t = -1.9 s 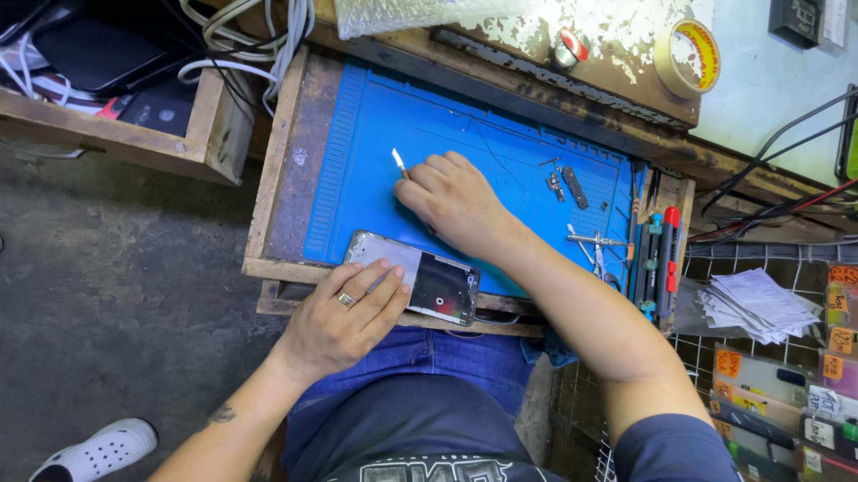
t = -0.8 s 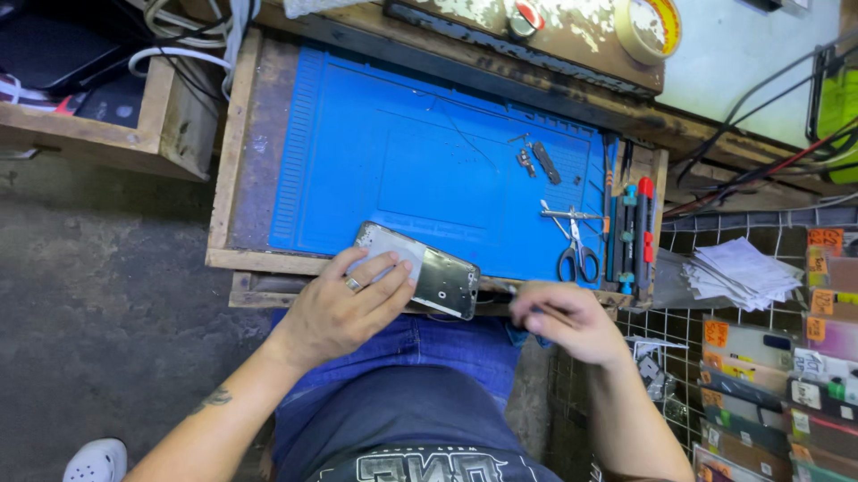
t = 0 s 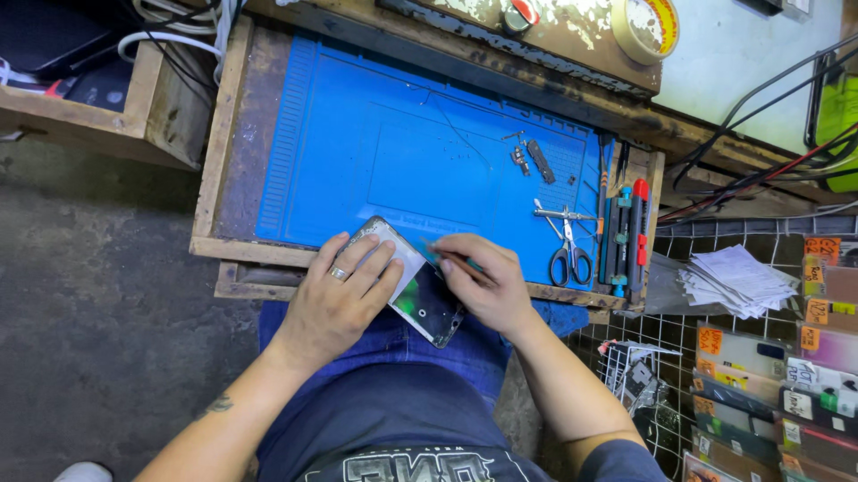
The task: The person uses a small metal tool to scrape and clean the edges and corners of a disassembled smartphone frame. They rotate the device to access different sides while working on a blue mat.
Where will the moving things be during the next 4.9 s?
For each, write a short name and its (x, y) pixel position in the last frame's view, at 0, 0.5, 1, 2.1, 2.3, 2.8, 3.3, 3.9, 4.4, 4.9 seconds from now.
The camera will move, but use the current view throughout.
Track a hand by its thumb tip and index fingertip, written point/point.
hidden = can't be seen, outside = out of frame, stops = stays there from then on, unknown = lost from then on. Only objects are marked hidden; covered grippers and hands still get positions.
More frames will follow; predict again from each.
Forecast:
small metal scraping blade tool: (460, 262) (441, 267) (432, 271) (422, 266) (433, 272) (423, 262) (422, 262) (420, 262) (419, 262) (411, 253)
right hand: (445, 265)/(439, 246) (422, 262)/(416, 247) (415, 265)/(410, 249) (413, 265)/(409, 248) (417, 268)/(412, 251) (416, 265)/(410, 245) (412, 265)/(406, 246) (408, 261)/(402, 243) (409, 267)/(406, 250) (403, 263)/(397, 246)

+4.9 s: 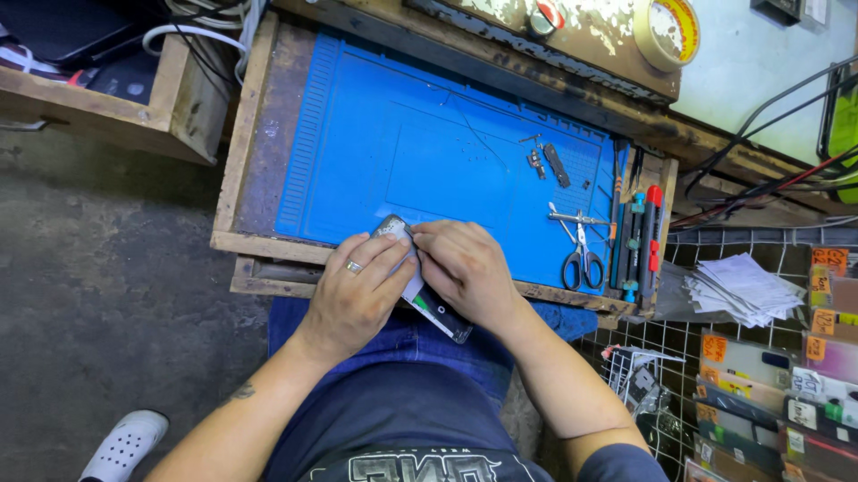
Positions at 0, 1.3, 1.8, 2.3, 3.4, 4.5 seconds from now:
disassembled smartphone frame: (417, 280) (424, 277) (427, 276) (426, 276) (427, 277) (420, 317)
small metal scraping blade tool: (432, 252) (436, 250) (444, 233) (443, 229) (440, 224) (485, 263)
right hand: (423, 262)/(419, 244) (426, 254)/(419, 236) (421, 231)/(417, 218) (419, 225)/(415, 216) (415, 224)/(411, 217) (464, 262)/(459, 252)

